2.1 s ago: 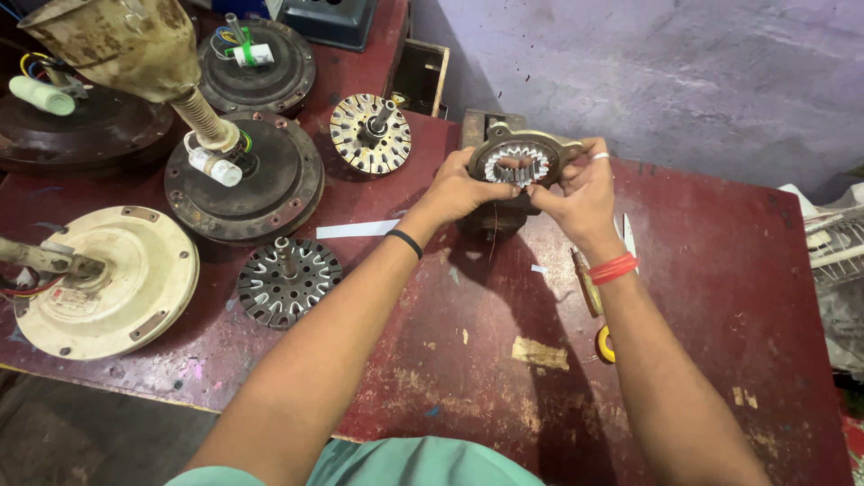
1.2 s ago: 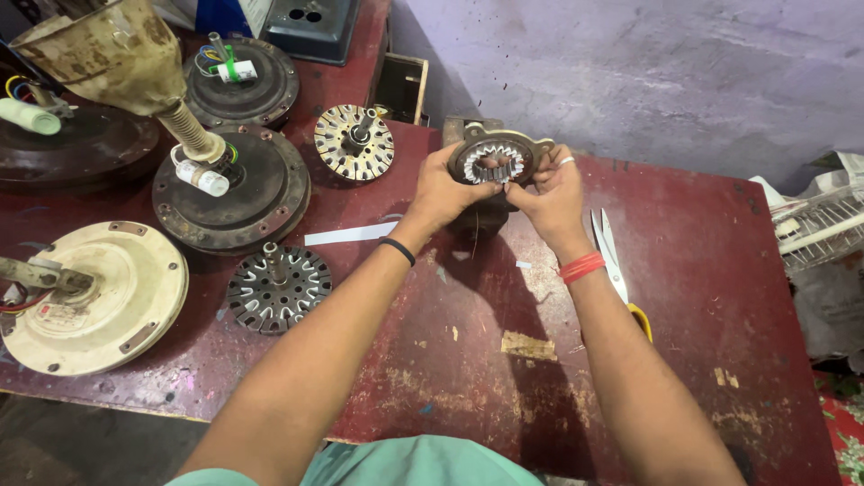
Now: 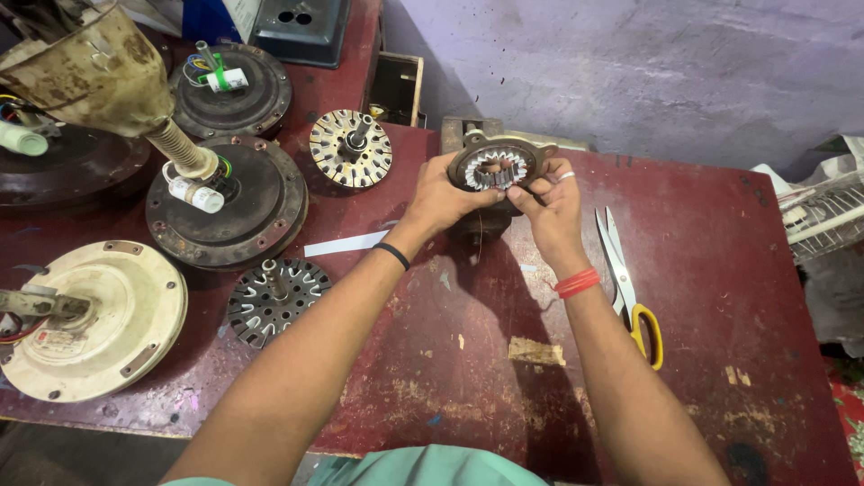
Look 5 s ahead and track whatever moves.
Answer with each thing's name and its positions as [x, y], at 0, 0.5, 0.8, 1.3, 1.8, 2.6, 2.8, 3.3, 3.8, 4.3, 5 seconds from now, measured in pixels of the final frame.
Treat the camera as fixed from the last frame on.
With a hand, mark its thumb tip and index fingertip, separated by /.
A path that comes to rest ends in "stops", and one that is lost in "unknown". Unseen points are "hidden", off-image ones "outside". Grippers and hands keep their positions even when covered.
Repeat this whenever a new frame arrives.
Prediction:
small white paper piece: [528, 267] [528, 267] [528, 267] [528, 267] [528, 267] [527, 268] [527, 268] [524, 260] [521, 250] [517, 190] [514, 187]
left hand: [501, 194]/[496, 166] [502, 192]/[495, 166] [504, 193]/[495, 160] [505, 196]/[493, 149] [502, 194]/[494, 152] [501, 196]/[495, 153] [503, 198]/[496, 155] [504, 197]/[497, 165] [501, 198]/[495, 165] [501, 195]/[494, 160] [503, 194]/[495, 167]
right hand: [512, 190]/[533, 167] [510, 185]/[555, 148] [515, 188]/[553, 138] [525, 195]/[524, 126] [517, 188]/[549, 147] [538, 274]/[535, 244] [538, 270]/[531, 246] [530, 271]/[532, 255] [527, 259]/[531, 237] [516, 198]/[531, 176] [519, 194]/[534, 189]

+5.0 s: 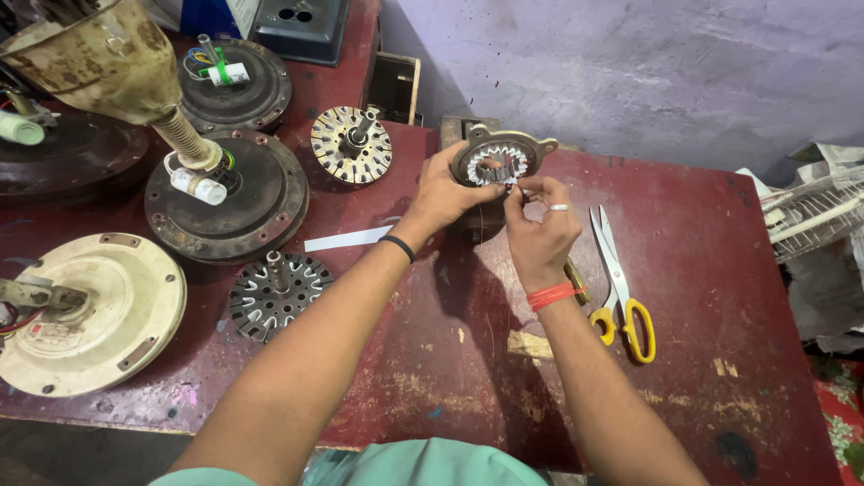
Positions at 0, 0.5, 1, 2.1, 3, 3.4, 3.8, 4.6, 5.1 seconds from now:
right hand: [516, 188]/[531, 182] [515, 182]/[535, 190] [511, 183]/[527, 190] [510, 182]/[527, 180] [510, 183]/[563, 147] [510, 187]/[554, 132] [511, 188]/[549, 133] [512, 183]/[540, 141] [507, 188]/[537, 133]

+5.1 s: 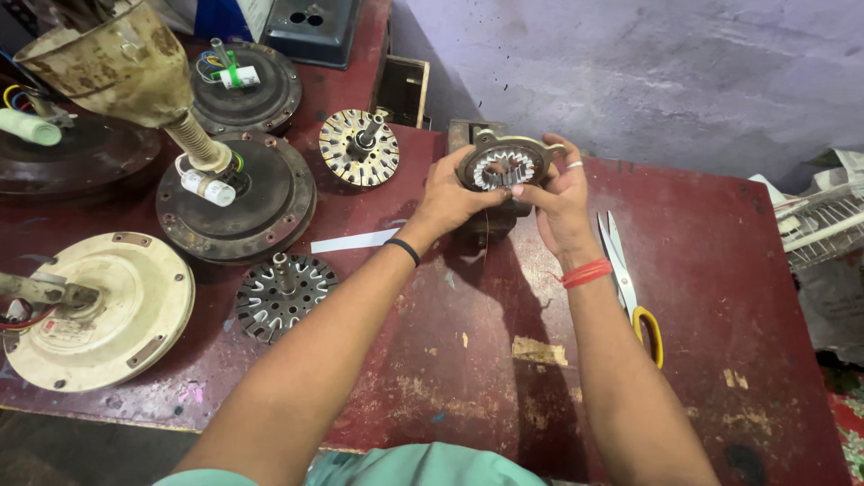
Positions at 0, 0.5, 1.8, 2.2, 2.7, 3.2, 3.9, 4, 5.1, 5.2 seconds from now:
yellow-handled scissors: [626, 289] [626, 289] [626, 289] [627, 294] [641, 298] [550, 304] [485, 299] [483, 298] [480, 304] [480, 304]
long white paper strip: [356, 242] [356, 242] [347, 244] [349, 248] [409, 212] [428, 211] [436, 238] [438, 239] stops
left hand: [508, 193]/[498, 166] [506, 195]/[501, 168] [398, 250]/[400, 219] [405, 247]/[405, 236] [408, 209]/[406, 208] [432, 202]/[437, 204] [442, 237]/[445, 243] [442, 241]/[447, 246] [450, 248]/[452, 251] [450, 249]/[450, 254]
right hand: [516, 193]/[547, 138] [517, 204]/[548, 151] [503, 283]/[505, 268] [603, 330]/[633, 315] [660, 314]/[667, 297] [549, 371]/[541, 308] [468, 368]/[493, 304] [467, 366]/[493, 304] [462, 368]/[482, 318] [462, 369]/[480, 319]

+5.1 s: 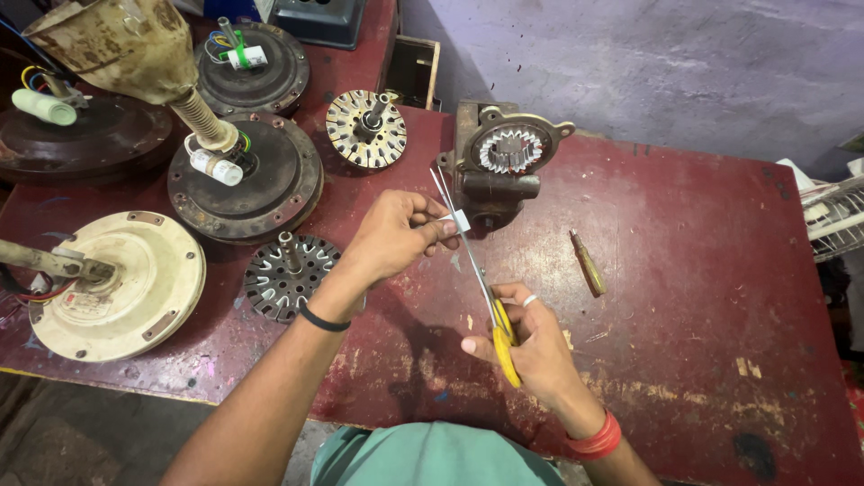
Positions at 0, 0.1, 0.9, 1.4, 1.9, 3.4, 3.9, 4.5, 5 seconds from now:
yellow-handled scissors: [482, 281] [482, 281] [484, 287] [480, 295] [571, 265] [660, 285] stops
long white paper strip: [445, 220] [445, 220] [449, 230] [444, 240] [327, 270] [348, 268] stops
small white paper piece: hidden hidden hidden hidden [416, 228] [486, 259] [495, 253] [484, 249] [488, 235]
left hand: [453, 225]/[455, 228] [453, 226]/[453, 231] [455, 232]/[453, 235] [448, 243]/[448, 246] [418, 264]/[414, 247] [476, 266]/[490, 242] [486, 263]/[491, 242] [475, 248]/[481, 226] [472, 238]/[481, 229]
right hand: [464, 345]/[486, 296] [464, 345]/[483, 297] [470, 352]/[483, 309] [470, 361]/[483, 321] [563, 322]/[581, 271] [502, 270]/[496, 252] [502, 263]/[507, 244] [489, 262]/[490, 244] [493, 243]/[496, 235]

